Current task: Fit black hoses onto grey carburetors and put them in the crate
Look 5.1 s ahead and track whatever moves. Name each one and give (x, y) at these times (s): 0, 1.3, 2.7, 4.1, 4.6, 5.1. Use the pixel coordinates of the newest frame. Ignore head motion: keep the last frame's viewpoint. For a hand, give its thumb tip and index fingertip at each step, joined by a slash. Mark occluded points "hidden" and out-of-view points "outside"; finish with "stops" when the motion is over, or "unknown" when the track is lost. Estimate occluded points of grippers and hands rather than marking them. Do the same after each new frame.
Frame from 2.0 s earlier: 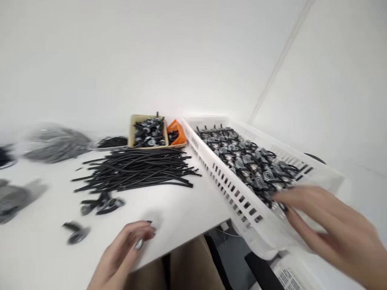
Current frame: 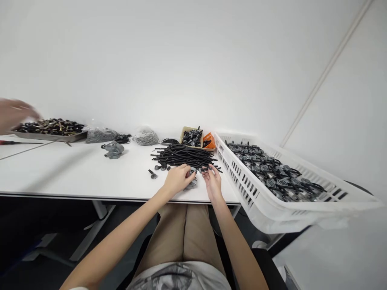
left hand: (194, 171)/(188, 177) (198, 182)/(193, 166) (199, 180)/(197, 172) stops
right hand: (208, 168)/(209, 165) (202, 171)/(199, 168) (201, 174)/(201, 171) (202, 173)/(202, 172) (199, 173)/(199, 171) (203, 173)/(205, 174)

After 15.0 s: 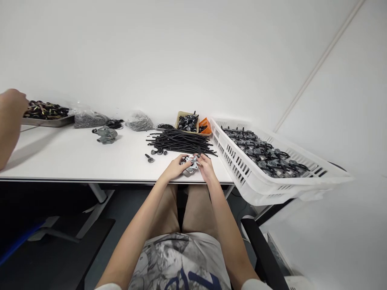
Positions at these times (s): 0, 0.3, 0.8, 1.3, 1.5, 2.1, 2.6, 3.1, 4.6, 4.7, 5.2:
grey carburetor: (190, 165) (190, 165) (190, 166) (190, 165) (190, 166) (188, 166) (179, 159) (175, 156) stops
round metal cap with black stem: (197, 157) (197, 157) (197, 158) (200, 156) (200, 156) (195, 158) (179, 146) (171, 146) (162, 155) stops
left hand: (192, 161)/(191, 156) (192, 161)/(191, 156) (192, 161)/(191, 157) (192, 161)/(190, 157) (192, 161)/(190, 157) (191, 162)/(190, 156) (173, 148)/(183, 152) (165, 147)/(178, 150) (169, 146)/(169, 146) stops
right hand: (196, 156)/(196, 156) (197, 157)/(196, 156) (196, 156)/(194, 156) (203, 154)/(203, 152) (202, 152)/(204, 153) (194, 158)/(192, 155) (184, 142)/(181, 141) (187, 150)/(184, 147) (185, 157)/(185, 159) (185, 157)/(185, 160) (181, 160)/(181, 161)

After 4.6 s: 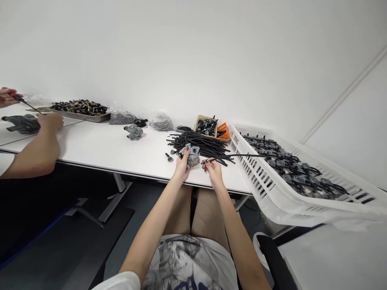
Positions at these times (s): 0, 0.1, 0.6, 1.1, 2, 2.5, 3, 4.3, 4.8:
grey carburetor: (192, 156) (193, 156) (193, 156) (195, 156) (197, 162) (198, 166) (197, 168) (193, 157) (195, 157)
black rubber hose: (233, 155) (234, 155) (231, 160) (229, 162) (206, 156) (203, 155) (203, 154) (203, 164) (203, 163)
left hand: (189, 148)/(188, 147) (189, 148)/(188, 147) (191, 148)/(188, 148) (192, 148)/(191, 149) (190, 149)/(198, 155) (193, 150)/(198, 157) (193, 149)/(202, 157) (195, 153)/(187, 146) unknown
right hand: (205, 159)/(203, 161) (204, 160)/(203, 162) (200, 162)/(199, 163) (204, 161)/(205, 161) (202, 167)/(206, 150) (202, 174)/(205, 151) (203, 175)/(205, 152) (202, 164)/(201, 162) (203, 163)/(204, 162)

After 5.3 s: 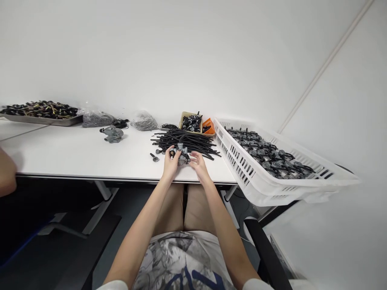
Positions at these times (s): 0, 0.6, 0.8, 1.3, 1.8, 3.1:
grey carburetor: (182, 155) (184, 156) (185, 156) (239, 159) (331, 161) (308, 175)
black rubber hose: (189, 158) (191, 157) (192, 158) (247, 164) (337, 159) (311, 174)
left hand: (180, 150)/(175, 146) (182, 150)/(181, 146) (179, 149)/(181, 146) (177, 147)/(184, 148) (183, 150)/(188, 154) (190, 156)/(191, 157)
right hand: (188, 161)/(191, 154) (185, 161)/(190, 150) (183, 163)/(190, 151) (237, 173)/(251, 148) (333, 166)/(334, 154) (325, 180)/(304, 174)

